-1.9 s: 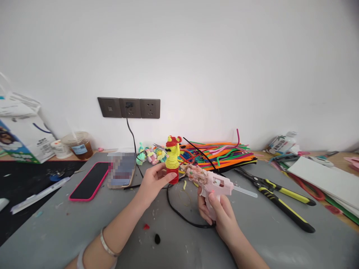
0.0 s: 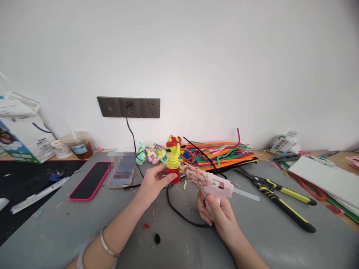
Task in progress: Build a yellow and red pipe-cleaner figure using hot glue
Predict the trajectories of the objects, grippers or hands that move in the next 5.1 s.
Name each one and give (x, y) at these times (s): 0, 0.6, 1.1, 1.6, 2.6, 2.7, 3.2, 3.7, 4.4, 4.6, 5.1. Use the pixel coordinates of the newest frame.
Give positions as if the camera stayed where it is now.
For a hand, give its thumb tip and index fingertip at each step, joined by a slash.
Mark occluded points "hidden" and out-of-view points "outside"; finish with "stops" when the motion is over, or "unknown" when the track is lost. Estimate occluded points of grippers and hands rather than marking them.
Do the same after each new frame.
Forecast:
pink hot glue gun: (214, 185) (210, 182) (212, 182) (213, 180) (209, 187) stops
right hand: (206, 193)/(206, 210) (214, 186)/(206, 174) (214, 185)/(212, 173) (214, 187)/(208, 172) (210, 191)/(198, 174) (211, 192)/(201, 171) (208, 190)/(204, 168) (207, 186)/(203, 167) (205, 191)/(197, 174) (206, 187)/(200, 169) (211, 190)/(203, 168)

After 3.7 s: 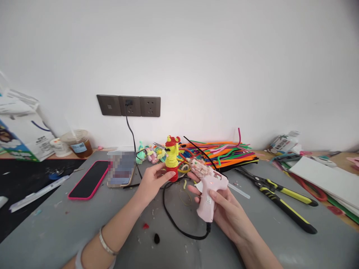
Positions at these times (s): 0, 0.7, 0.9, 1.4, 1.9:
right hand: (208, 186)/(203, 166) (205, 191)/(197, 174) (206, 187)/(200, 169) (211, 190)/(203, 168) (209, 188)/(204, 172)

